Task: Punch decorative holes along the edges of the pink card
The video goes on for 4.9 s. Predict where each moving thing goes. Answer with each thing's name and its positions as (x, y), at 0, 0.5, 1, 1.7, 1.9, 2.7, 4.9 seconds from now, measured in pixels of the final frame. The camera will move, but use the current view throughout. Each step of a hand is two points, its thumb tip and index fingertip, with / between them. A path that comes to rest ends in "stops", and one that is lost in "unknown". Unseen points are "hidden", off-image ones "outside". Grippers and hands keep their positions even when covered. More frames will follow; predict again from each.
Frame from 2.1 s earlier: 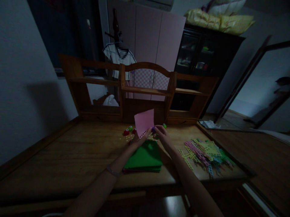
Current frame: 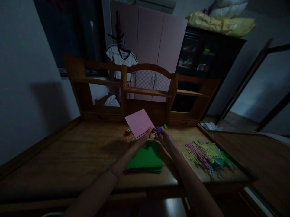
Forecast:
pink card: (140, 124) (134, 133) (126, 146) (125, 146) (125, 146) (127, 146) (148, 144)
left hand: (151, 127)/(151, 130) (153, 131)/(154, 131) (153, 132)/(154, 132) (153, 133)/(154, 132) (153, 133)/(154, 132) (152, 134)/(154, 134) (148, 135)/(146, 140)

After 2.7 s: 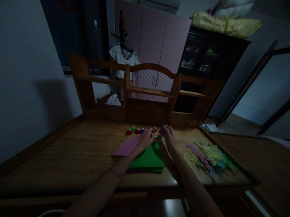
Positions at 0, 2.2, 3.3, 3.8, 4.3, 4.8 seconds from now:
pink card: (128, 146) (149, 144) (148, 147) stops
purple craft punch: (163, 130) hidden (157, 135) hidden hidden hidden
left hand: (153, 134)/(156, 134) (149, 135)/(148, 140) (149, 138)/(150, 140) stops

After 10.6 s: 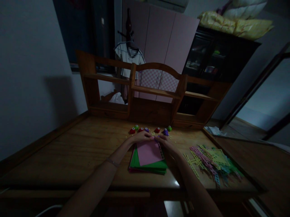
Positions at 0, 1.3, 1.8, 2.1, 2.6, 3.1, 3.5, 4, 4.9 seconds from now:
pink card: (150, 153) (151, 151) (151, 150) (149, 151) (150, 148) (159, 126) (157, 126) (160, 124) (151, 123)
purple craft punch: hidden hidden (161, 134) (164, 133) (167, 130) (170, 127) (168, 127) (171, 127) (171, 128)
left hand: (154, 139)/(153, 142) (153, 138)/(154, 140) (153, 140)/(152, 141) (153, 140)/(152, 141) (154, 133)/(153, 136) (148, 123)/(144, 119) (150, 125)/(148, 123) (155, 131)/(155, 140) (151, 129)/(149, 128)

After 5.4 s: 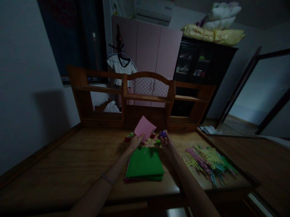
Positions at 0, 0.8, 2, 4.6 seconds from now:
pink card: (145, 128) (145, 129) (137, 126) (148, 130)
purple craft punch: (165, 132) (165, 133) (168, 139) hidden

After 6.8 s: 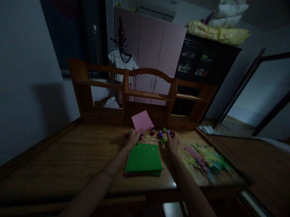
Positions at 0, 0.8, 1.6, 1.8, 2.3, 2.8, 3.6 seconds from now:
purple craft punch: (160, 134) (160, 134) (152, 129) (150, 132) (154, 130) stops
right hand: (167, 132)/(169, 132) (164, 134)/(159, 132) (156, 130)/(154, 128) (153, 133)/(151, 130) (153, 133)/(153, 130) stops

